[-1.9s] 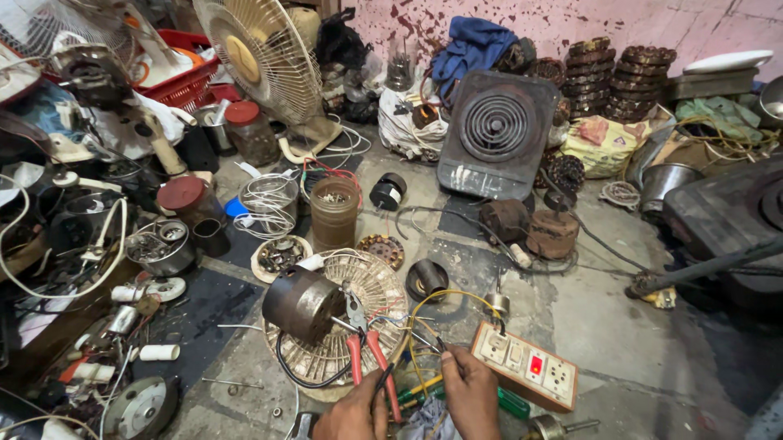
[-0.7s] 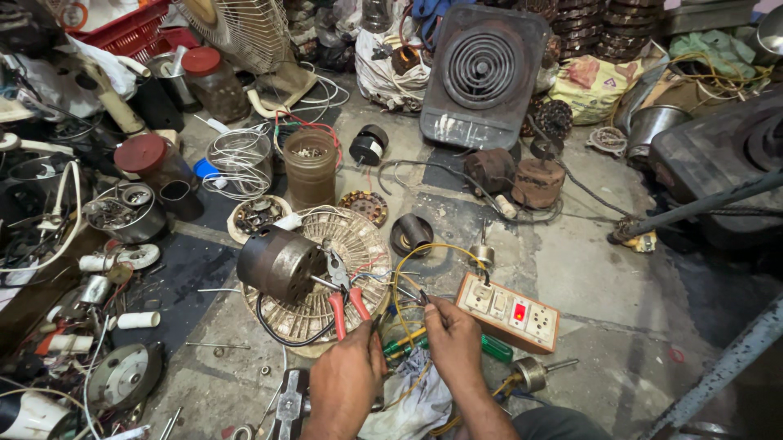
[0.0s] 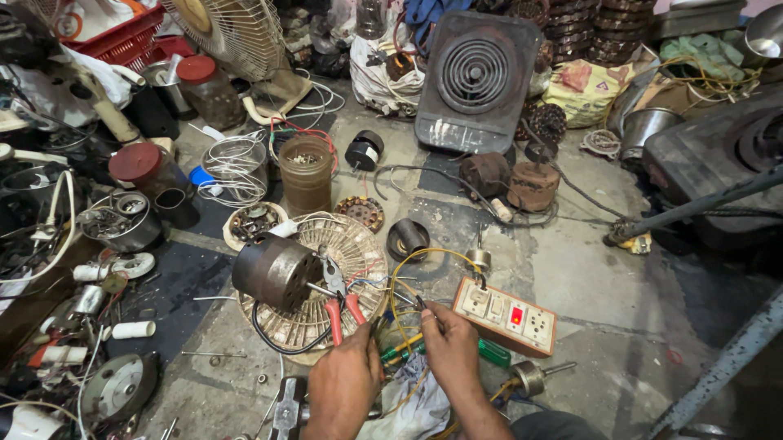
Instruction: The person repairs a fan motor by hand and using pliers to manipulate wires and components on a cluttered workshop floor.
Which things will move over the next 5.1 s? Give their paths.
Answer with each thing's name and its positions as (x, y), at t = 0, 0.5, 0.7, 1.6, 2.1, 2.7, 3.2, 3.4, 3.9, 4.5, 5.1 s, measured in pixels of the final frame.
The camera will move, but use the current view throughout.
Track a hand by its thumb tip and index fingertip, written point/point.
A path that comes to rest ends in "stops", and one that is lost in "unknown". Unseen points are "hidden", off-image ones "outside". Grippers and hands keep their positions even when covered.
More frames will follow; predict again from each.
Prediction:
black test probe with yellow wire: (374, 328) (368, 335) (369, 338) (373, 335) (374, 335) (267, 352) (275, 353) (274, 353) (274, 353) stops
black test probe with yellow wire: (421, 304) (422, 303) (425, 301) (423, 304) (386, 314) (382, 302) (333, 299) (339, 299) (411, 293) (417, 306) (420, 309)
left hand: (373, 341)/(370, 329) (365, 353)/(363, 327) (365, 356)/(365, 328) (369, 351)/(367, 327) (368, 358)/(369, 329) (268, 364)/(264, 350) (275, 366)/(272, 351) (275, 362)/(270, 349) (272, 365)/(267, 351) stops
right hand: (427, 313)/(426, 305) (427, 310)/(429, 303) (429, 309)/(429, 301) (428, 312)/(427, 305) (390, 322)/(388, 307) (384, 320)/(384, 296) (336, 315)/(339, 293) (347, 316)/(351, 293) (413, 307)/(416, 290) (419, 319)/(420, 304) (422, 326)/(424, 310)

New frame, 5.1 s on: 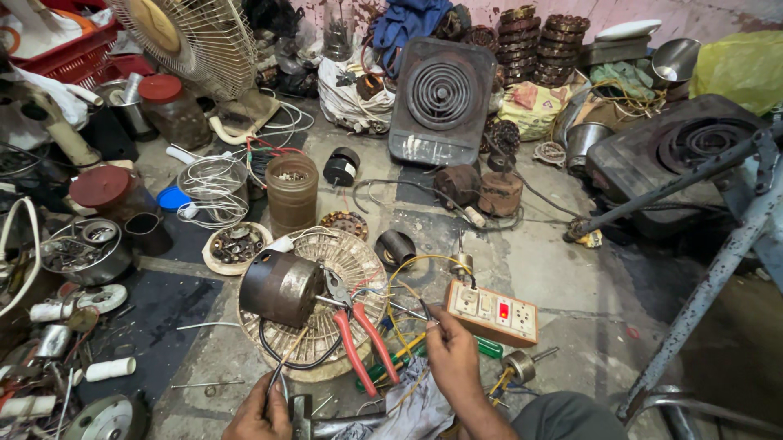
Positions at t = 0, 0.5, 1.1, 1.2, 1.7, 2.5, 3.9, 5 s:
black test probe with yellow wire: (275, 375) (277, 373) (281, 371) (283, 370) (300, 362) (378, 311) (342, 316) (337, 320)
black test probe with yellow wire: (426, 310) (432, 334) (416, 330) (413, 332) (432, 333) (421, 334) (411, 300) (412, 302)
left hand: (276, 385)/(269, 374) (277, 384)/(270, 372) (283, 384)/(275, 371) (285, 383)/(277, 371) (305, 373)/(294, 361) (389, 334)/(380, 321) (343, 330)/(334, 319) (340, 331)/(331, 318)
right hand: (430, 326)/(429, 311) (431, 349)/(430, 329) (421, 346)/(419, 322) (419, 347)/(414, 323) (432, 351)/(430, 330) (422, 348)/(421, 330) (416, 315)/(412, 293) (417, 317)/(412, 294)

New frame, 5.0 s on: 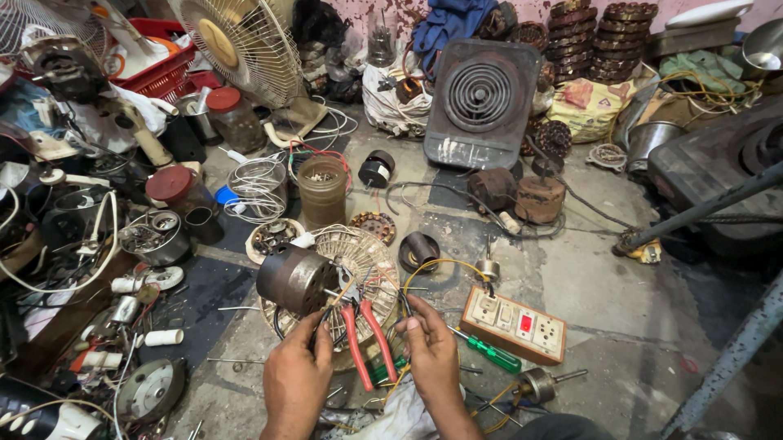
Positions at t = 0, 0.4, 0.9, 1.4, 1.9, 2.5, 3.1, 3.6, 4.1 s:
black test probe with yellow wire: (324, 317) (314, 324) (324, 330) (354, 323) (352, 321) (347, 292) (406, 316) stops
black test probe with yellow wire: (407, 307) (408, 306) (407, 306) (408, 306) (409, 306) (428, 300) (457, 294) (430, 302) (429, 304)
left hand: (324, 327)/(320, 314) (315, 337)/(310, 320) (326, 342)/(322, 328) (353, 335)/(350, 317) (353, 335)/(349, 320) (349, 306)/(345, 298) (413, 326)/(404, 314) (411, 332)/(406, 323) (411, 332)/(406, 323)
right hand: (409, 322)/(410, 299) (411, 321)/(410, 298) (411, 322)/(410, 299) (411, 322)/(410, 298) (411, 321)/(411, 298) (428, 315)/(432, 295) (455, 311)/(460, 295) (432, 316)/(434, 299) (429, 317)/(432, 301)

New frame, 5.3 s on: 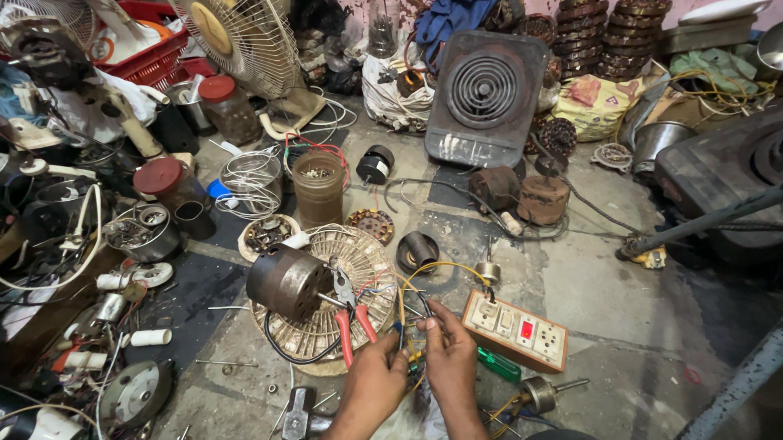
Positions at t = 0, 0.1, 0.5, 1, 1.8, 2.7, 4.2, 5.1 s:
black test probe with yellow wire: (401, 337) (400, 340) (398, 339) (398, 341) (397, 345) (382, 343) (379, 340) (401, 348)
black test probe with yellow wire: (427, 307) (427, 306) (433, 309) (436, 313) (434, 310) (427, 327) (426, 332) (426, 334)
left hand: (403, 354)/(396, 345) (403, 355)/(399, 343) (401, 354)/(393, 340) (400, 355)/(391, 339) (400, 360)/(392, 344) (384, 357)/(385, 341) (377, 352)/(374, 341) (402, 368)/(399, 355)
right hand: (429, 323)/(430, 303) (430, 323)/(431, 302) (436, 323)/(437, 304) (441, 323)/(443, 311) (436, 322)/(437, 306) (429, 340)/(431, 325) (428, 344)/(427, 327) (430, 351)/(429, 338)

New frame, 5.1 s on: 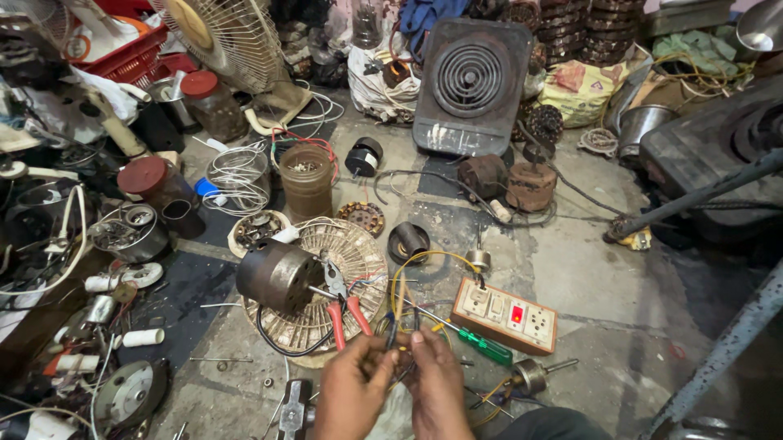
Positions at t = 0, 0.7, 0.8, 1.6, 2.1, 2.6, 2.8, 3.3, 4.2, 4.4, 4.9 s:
black test probe with yellow wire: (391, 336) hidden hidden hidden hidden (372, 355) (364, 356) (366, 351) (312, 365) (276, 381) (237, 415)
black test probe with yellow wire: (416, 321) (442, 350) (437, 349) (441, 330) (426, 344) (400, 335) (394, 335) (398, 328) (321, 367) (285, 377) (245, 409)
left hand: (392, 356)/(389, 343) (322, 309)/(321, 297) (322, 309)/(322, 299) (329, 309)/(328, 300) (363, 409)/(358, 395) (360, 382)/(358, 357) (354, 387)/(355, 361) (350, 386)/(349, 355) (326, 390)/(318, 384) (286, 396)/(281, 395) (251, 420)/(239, 415)
right hand: (420, 339)/(419, 325) (450, 338)/(436, 339) (447, 339)/(435, 340) (433, 335)/(427, 343) (415, 342)/(413, 341) (382, 341)/(384, 335) (377, 339)/(379, 335) (384, 324)/(382, 321) (425, 323)/(427, 317) (477, 293)/(490, 270) (477, 325)/(488, 315)

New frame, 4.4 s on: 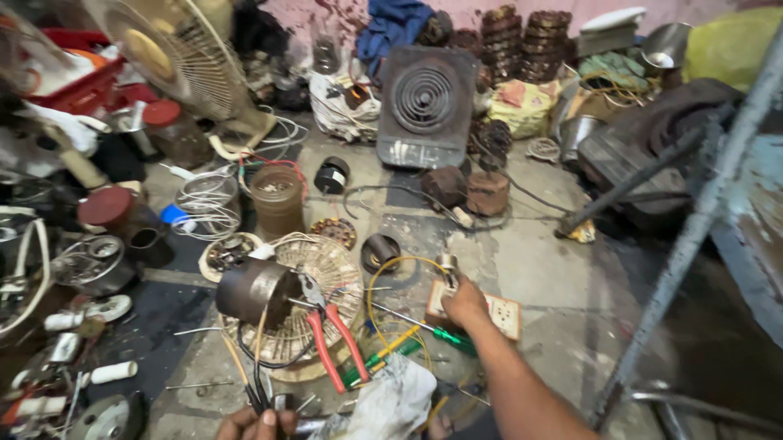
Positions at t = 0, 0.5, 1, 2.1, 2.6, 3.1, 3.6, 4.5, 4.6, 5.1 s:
switchboard with red light: (477, 312) (477, 312) (477, 312) (461, 311) (404, 296) (399, 293) (402, 305) (411, 292) stops
black test probe with yellow wire: (253, 398) (213, 438) hidden (219, 408) (219, 408) (219, 408) (219, 408) hidden hidden hidden
black test probe with yellow wire: (263, 394) (223, 430) hidden hidden (259, 373) (259, 373) (259, 373) hidden hidden hidden
left hand: (266, 409)/(260, 410) (230, 438)/(217, 435) (261, 374)/(254, 345) (297, 369)/(315, 337) (302, 365)/(325, 330) (317, 353)/(330, 317) (331, 337)/(333, 316) (375, 280)/(368, 259) (382, 278)/(378, 271) (387, 276)/(385, 275)
right hand: (444, 292)/(454, 270) (446, 322)/(456, 312) (378, 348)/(397, 301) (463, 331)/(474, 300) (427, 330)/(432, 297) (403, 317)/(418, 273) (410, 326)/(413, 288) (398, 278)/(392, 284) (402, 277)/(397, 283) (397, 271)/(396, 266)

